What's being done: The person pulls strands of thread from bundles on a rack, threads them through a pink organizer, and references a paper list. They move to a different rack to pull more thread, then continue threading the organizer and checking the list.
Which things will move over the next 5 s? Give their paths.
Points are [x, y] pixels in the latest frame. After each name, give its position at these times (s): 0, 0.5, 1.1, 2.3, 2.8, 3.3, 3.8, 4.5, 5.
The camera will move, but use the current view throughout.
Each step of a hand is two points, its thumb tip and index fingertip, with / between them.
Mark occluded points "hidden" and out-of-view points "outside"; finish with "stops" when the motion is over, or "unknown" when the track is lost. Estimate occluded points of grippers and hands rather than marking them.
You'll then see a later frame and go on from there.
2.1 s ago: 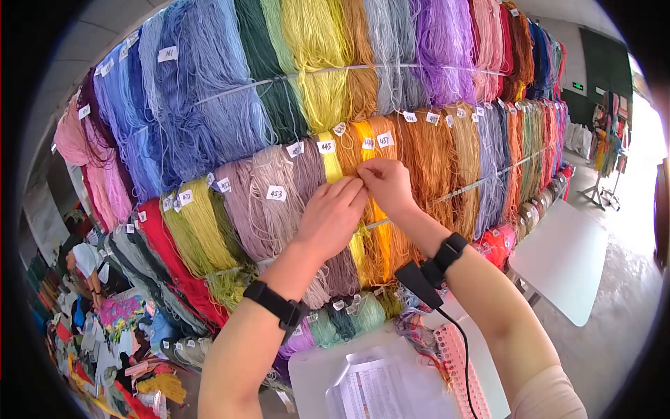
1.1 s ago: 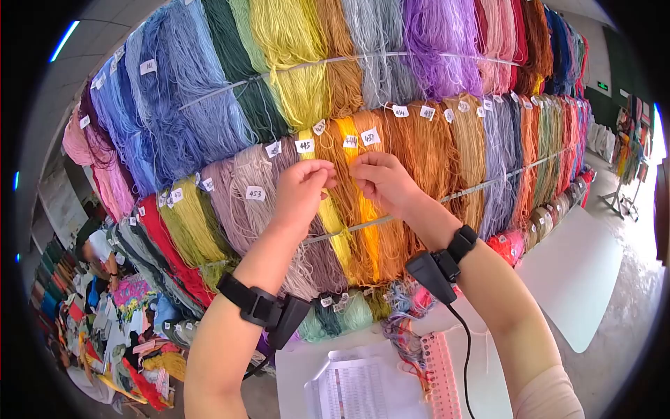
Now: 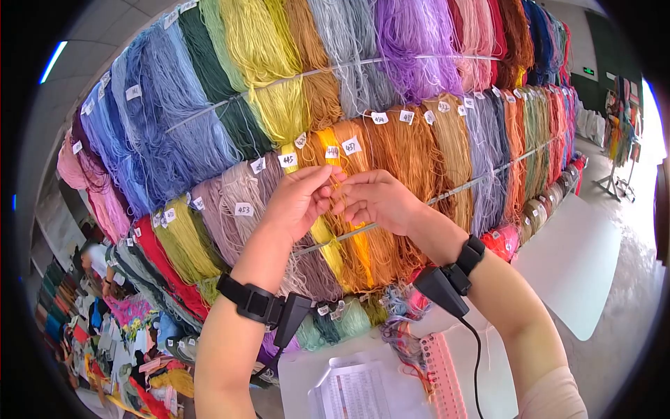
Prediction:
golden-orange thread strands: [337, 189] [303, 205] outside outside [514, 354] [500, 367] [502, 364] [494, 376] [424, 407]
left hand: [327, 167]/[337, 173] [298, 220]/[303, 231] outside outside outside/[437, 416] [448, 400]/[453, 401] [453, 397]/[457, 395] [426, 405]/[431, 400] [350, 418]/outside
right hand: [346, 190]/[338, 195] [320, 174]/[307, 175] [243, 358]/[227, 348] [642, 191]/[628, 192] [465, 391]/[463, 389] [459, 413]/[457, 395] [463, 407]/[462, 393] [459, 405]/[457, 394] [453, 407]/[452, 393]

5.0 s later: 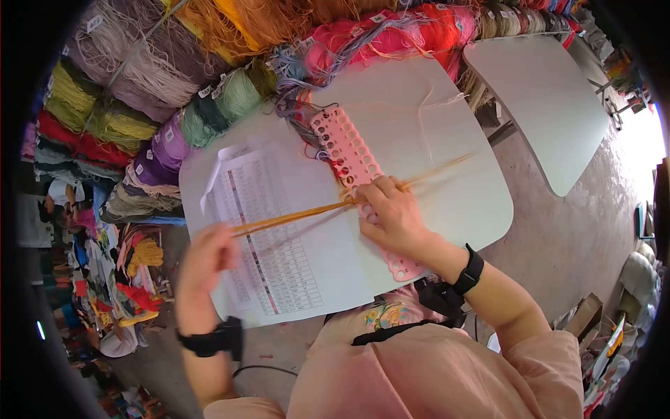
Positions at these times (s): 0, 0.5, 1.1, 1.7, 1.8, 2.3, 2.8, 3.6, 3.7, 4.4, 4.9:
golden-orange thread strands: [319, 209] [236, 232] [236, 232] [236, 232] [236, 232] [236, 232] [236, 232] [523, 283] [574, 250] [588, 95] [615, 91]
pink thread organizer: [366, 189] [358, 192] [376, 173] [373, 180] [375, 179] [372, 176] [376, 177] [552, 247] [592, 203] [598, 98] [602, 82]
printed paper list: [283, 233] [283, 233] [295, 237] [291, 237] [292, 237] [292, 237] [291, 237] [524, 271] [572, 248] [588, 111] [614, 91]
left hand: [221, 225]/[224, 241] [230, 293]/[227, 279] [281, 295]/[270, 275] [281, 279]/[274, 250] [280, 279]/[274, 249] [286, 273]/[278, 245] [271, 276]/[263, 252] [463, 282]/[447, 259] [515, 269]/[500, 246] [546, 113]/[536, 107] [612, 114]/[609, 104]
right hand: [368, 218]/[365, 193] [369, 233]/[359, 202] [392, 209]/[377, 188] [390, 205]/[377, 186] [391, 204]/[378, 186] [390, 210]/[380, 187] [393, 211]/[395, 174] [562, 249]/[565, 225] [591, 227]/[592, 205] [602, 110]/[596, 99] [622, 139]/[619, 137]

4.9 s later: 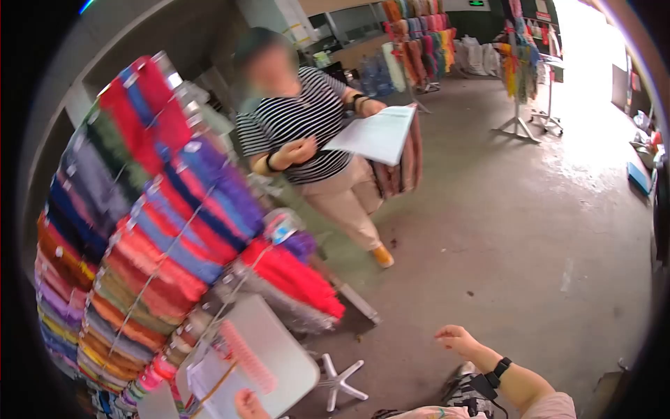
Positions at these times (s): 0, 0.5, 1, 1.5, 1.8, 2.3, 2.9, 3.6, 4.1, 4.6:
left hand: [265, 397]/[253, 388] [527, 229]/[527, 228] [493, 157]/[493, 157] [444, 147]/[445, 148] [391, 148]/[391, 148] [283, 155]/[280, 155] [249, 178]/[244, 177] [203, 168]/[195, 169] [204, 166]/[195, 169] [195, 172]/[184, 177]
right hand: [438, 342]/[435, 338] [540, 216]/[540, 216] [534, 170]/[533, 170] [442, 122]/[442, 123] [399, 134]/[400, 135] [306, 152]/[305, 153] [221, 167]/[213, 168] [217, 180]/[212, 176] [198, 176]/[198, 174] [200, 186]/[199, 184]

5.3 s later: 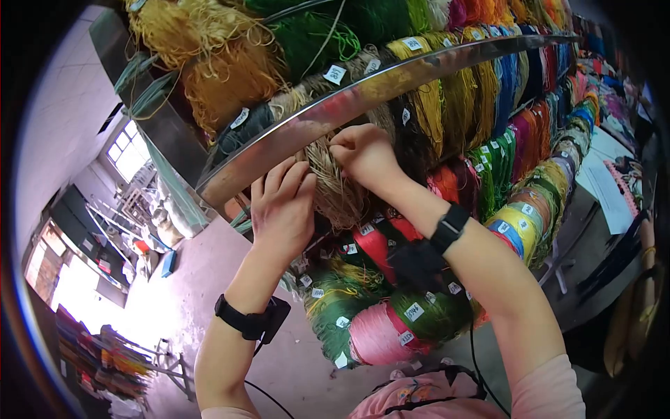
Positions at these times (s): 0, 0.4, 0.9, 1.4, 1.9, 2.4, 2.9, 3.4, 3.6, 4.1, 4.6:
beige thread strands: hidden [348, 165] [354, 148] [347, 155] [326, 152] [328, 162] [339, 173] [340, 169] [339, 171] [326, 171] [329, 176]
left hand: [304, 198]/[312, 178] [330, 188]/[340, 171] [342, 132]/[356, 139] [335, 137]/[346, 142] [294, 149]/[300, 143] [309, 165]/[317, 154] [327, 167]/[331, 157] [331, 158]/[338, 160] [321, 162]/[328, 163] [328, 170]/[338, 160] [319, 169]/[330, 162]
right hand: [334, 148]/[335, 147] [362, 143]/[353, 147] [367, 142]/[358, 151] [355, 157]/[348, 163] [347, 145]/[347, 140] [339, 159]/[341, 158] [349, 167]/[343, 171] [348, 165]/[344, 171] [354, 161]/[349, 164] [324, 156]/[320, 164] [333, 153]/[326, 158]

